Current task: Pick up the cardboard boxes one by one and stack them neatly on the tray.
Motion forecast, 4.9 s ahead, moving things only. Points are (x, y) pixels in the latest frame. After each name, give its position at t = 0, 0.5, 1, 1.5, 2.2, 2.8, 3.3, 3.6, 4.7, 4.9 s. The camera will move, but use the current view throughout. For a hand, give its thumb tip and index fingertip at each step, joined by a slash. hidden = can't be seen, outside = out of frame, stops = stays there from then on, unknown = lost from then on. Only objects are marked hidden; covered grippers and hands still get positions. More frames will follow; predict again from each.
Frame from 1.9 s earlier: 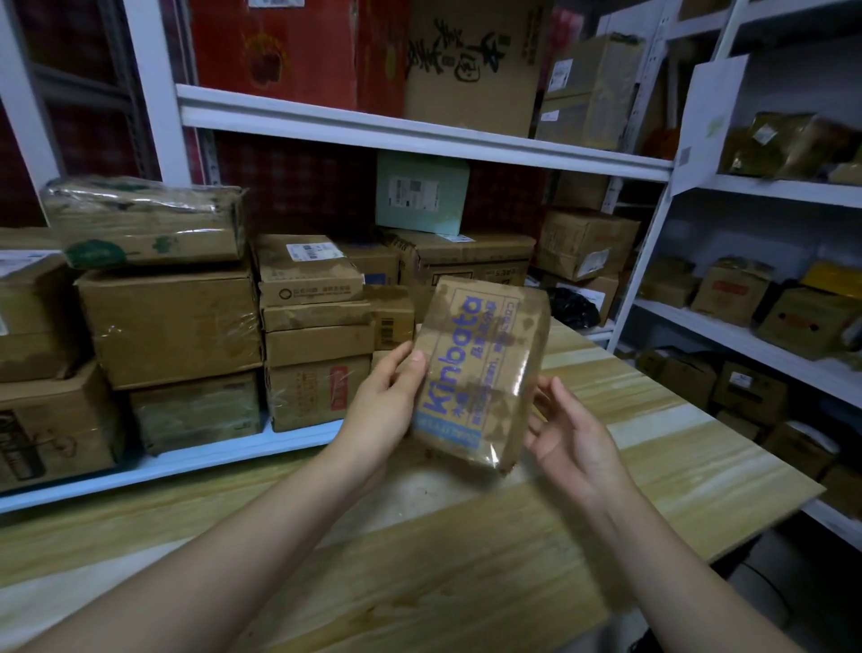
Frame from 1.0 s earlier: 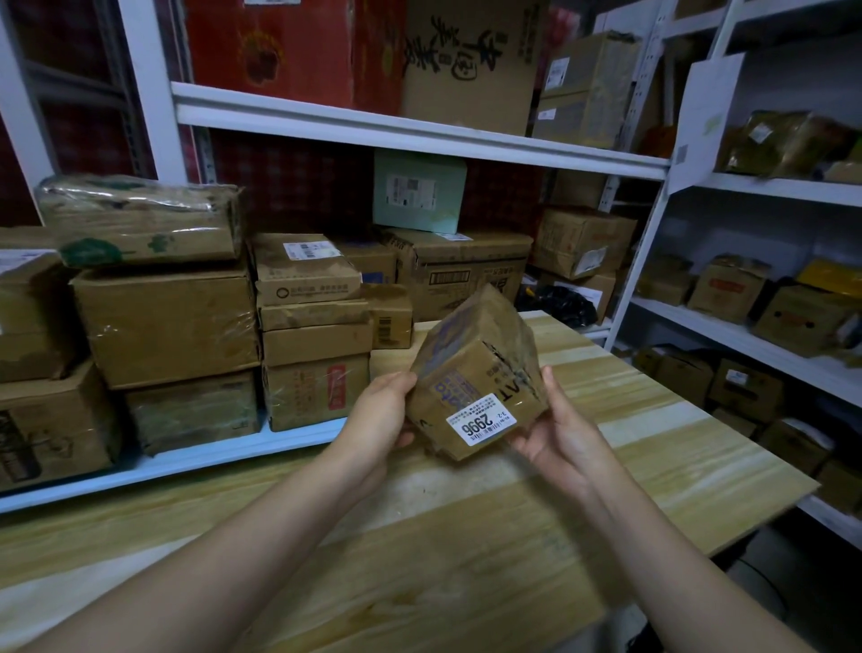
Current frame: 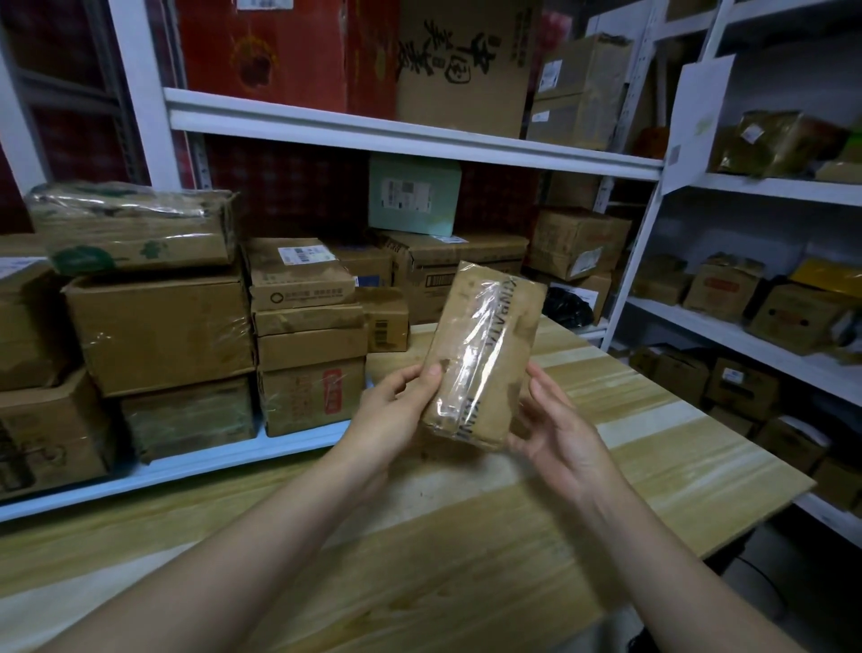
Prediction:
Kinbata cardboard box with 2996 label: (482, 354) (478, 364) (480, 359) (476, 359) (476, 336) (476, 343) (475, 375) (478, 372) (492, 336) (508, 341)
left hand: (441, 363)/(440, 368) (420, 380)/(420, 361) (412, 382)/(416, 365) (405, 360)/(400, 367) (430, 374)/(421, 342) (424, 359)/(419, 350) (408, 342)/(444, 371) (428, 352)/(430, 336) (428, 360)/(457, 372) (439, 372)/(432, 364)
right hand: (524, 385)/(517, 360) (532, 383)/(525, 360) (527, 381)/(530, 347) (531, 386)/(533, 356) (548, 394)/(533, 379) (538, 378)/(514, 357) (519, 369)/(516, 369) (527, 376)/(554, 372) (511, 392)/(481, 385) (523, 373)/(465, 390)

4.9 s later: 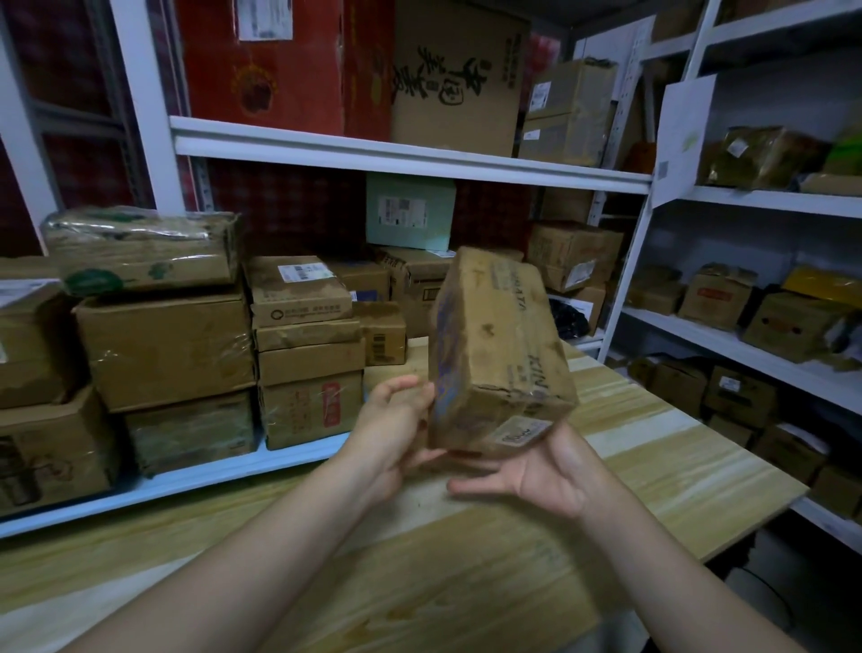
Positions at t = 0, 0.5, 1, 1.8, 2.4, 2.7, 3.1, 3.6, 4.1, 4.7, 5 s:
Kinbata cardboard box with 2996 label: (498, 353) (463, 305) (365, 206) (296, 233) (300, 240) stops
small stained cardboard box with barcode: (382, 333) (382, 333) (382, 333) (382, 333) (382, 333) (382, 333) (382, 318) (427, 330) (481, 342) (478, 382) (476, 389)
left hand: (433, 384)/(427, 376) (384, 337)/(382, 299) (286, 226)/(281, 179) (200, 264)/(170, 224) (419, 340)/(429, 318) (434, 344)/(419, 315) (389, 332)/(342, 326) (406, 337)/(398, 317) (437, 379)/(446, 346) (421, 409)/(437, 383) (412, 397)/(426, 398)
right hand: (514, 384)/(459, 401) (512, 326)/(473, 337) (421, 223)/(399, 239) (358, 228)/(345, 247) (463, 329)/(452, 332) (461, 347)/(454, 346) (423, 323)/(417, 328) (461, 319)/(439, 337) (543, 354)/(512, 367) (520, 398)/(500, 389) (526, 397)/(504, 390)

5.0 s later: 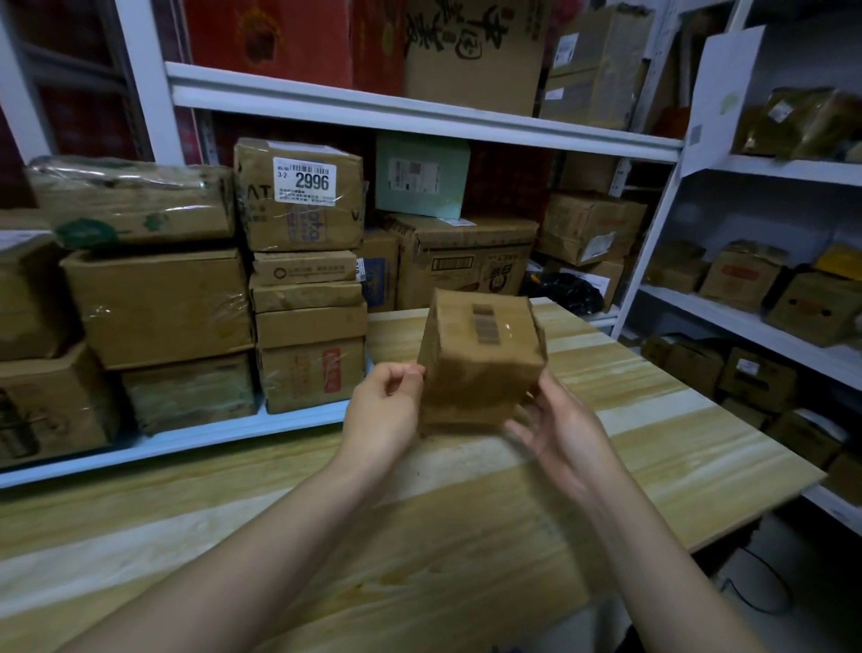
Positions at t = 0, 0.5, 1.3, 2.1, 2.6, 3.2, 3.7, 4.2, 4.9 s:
small stained cardboard box with barcode: (481, 358) (479, 376) (468, 368) (465, 377) (459, 372) (468, 372) (469, 380) (460, 386) (454, 401)
left hand: (413, 365)/(428, 366) (418, 371)/(426, 364) (441, 395)/(427, 349) (402, 358)/(416, 356) (412, 358)/(417, 357) (394, 362)/(398, 369) (391, 354)/(416, 359) (401, 384)/(406, 342) (401, 363)/(403, 350)
right hand: (534, 370)/(511, 362) (544, 367)/(509, 365) (520, 385)/(492, 382) (526, 385)/(501, 380) (530, 385)/(510, 378) (542, 386)/(529, 369) (531, 396)/(518, 376) (515, 405)/(504, 388) (515, 406)/(510, 381)

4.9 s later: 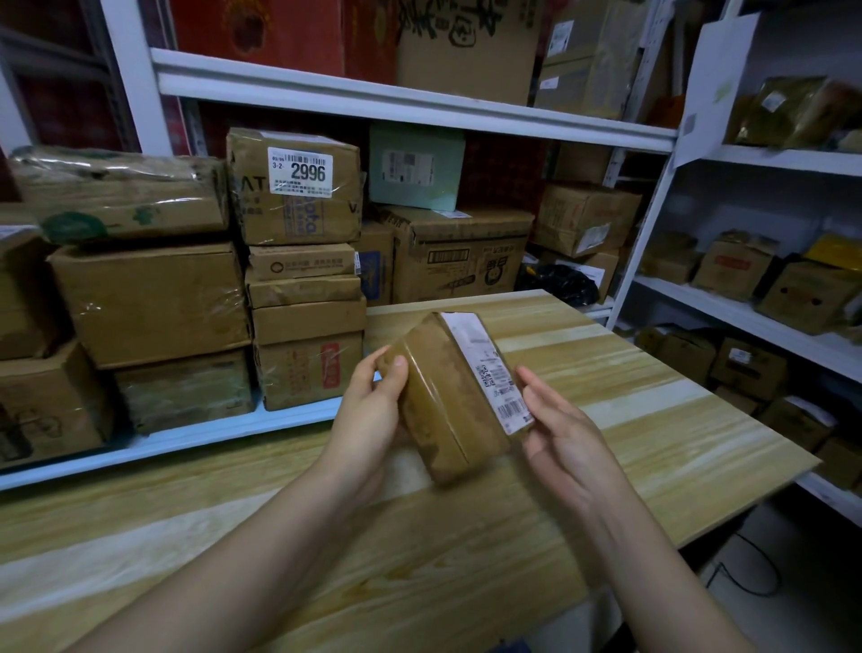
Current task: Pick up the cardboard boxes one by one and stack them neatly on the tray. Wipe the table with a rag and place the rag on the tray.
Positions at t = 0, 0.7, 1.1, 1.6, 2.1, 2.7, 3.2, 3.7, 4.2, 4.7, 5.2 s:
small stained cardboard box with barcode: (455, 394) (452, 367) (382, 324) (53, 138) outside outside outside stops
dark brown rag: hidden hidden outside outside outside outside outside outside (193, 532) (180, 517) (384, 475)
left hand: (402, 357)/(404, 344) (453, 364)/(364, 303) (365, 310)/(293, 303) outside outside outside outside outside (99, 571)/(117, 532) (85, 531)/(86, 478) (356, 482)/(356, 451)
right hand: (517, 399)/(511, 373) (514, 374)/(494, 361) (450, 351)/(426, 336) (162, 252)/(152, 212) outside outside outside outside (245, 493)/(229, 474) (94, 545)/(109, 490) (376, 488)/(368, 456)

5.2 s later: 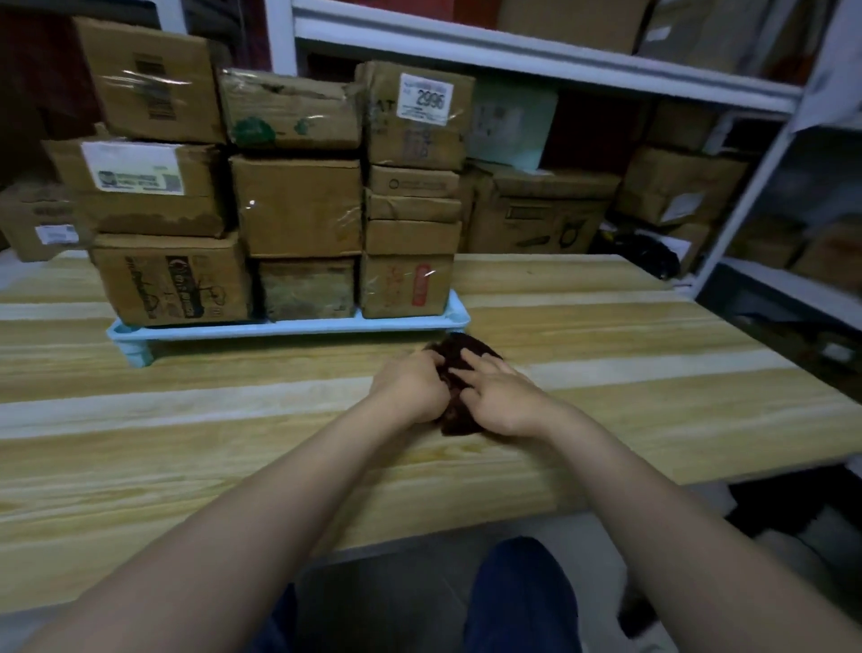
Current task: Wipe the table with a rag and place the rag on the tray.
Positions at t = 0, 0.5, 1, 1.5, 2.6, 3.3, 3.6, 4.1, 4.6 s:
dark brown rag: (463, 381) (534, 306) (519, 249) (491, 241) (596, 251) (643, 278) (710, 308) (704, 343) (745, 383)
left hand: (443, 377)/(442, 357) (483, 334)/(498, 330) (482, 306)/(473, 284) (479, 298)/(470, 296) (566, 297)/(549, 295) (571, 307)/(550, 295) (561, 322)/(542, 315) (597, 361)/(573, 339) (586, 372)/(581, 358)
right hand: (458, 386)/(450, 365) (479, 345)/(474, 325) (468, 308)/(459, 282) (454, 275)/(446, 267) (566, 265)/(565, 261) (618, 303)/(612, 299) (670, 323)/(679, 320) (655, 364)/(646, 353) (673, 389)/(670, 377)

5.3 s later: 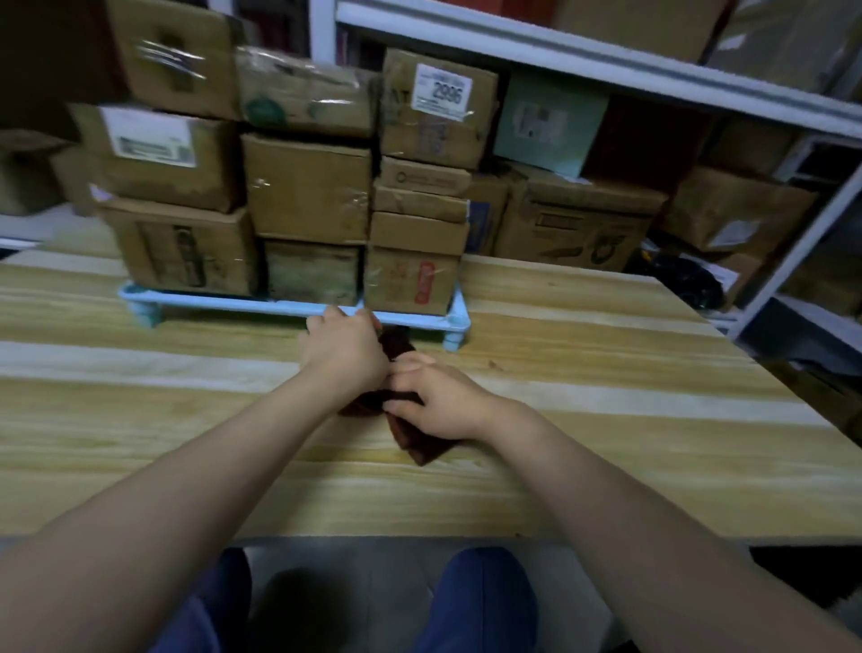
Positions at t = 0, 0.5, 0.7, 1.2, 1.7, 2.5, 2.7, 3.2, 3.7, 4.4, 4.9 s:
dark brown rag: (404, 397) (292, 366) (121, 399) (122, 278) (116, 243) outside (46, 373) (212, 430) (337, 415) (377, 369) (333, 282)
left hand: (375, 341)/(371, 316) (160, 330)/(96, 300) (102, 297)/(92, 275) outside outside outside outside (192, 353)/(210, 336) (309, 421)/(342, 365) (342, 372)/(351, 339) (279, 265)/(291, 251)
right hand: (388, 401)/(374, 386) (265, 348)/(264, 333) (85, 384)/(78, 373) (82, 271)/(143, 261) (88, 237)/(103, 237) outside outside (231, 441)/(185, 435) (343, 461)/(352, 383) (418, 370)/(412, 330) (368, 289)/(369, 272)

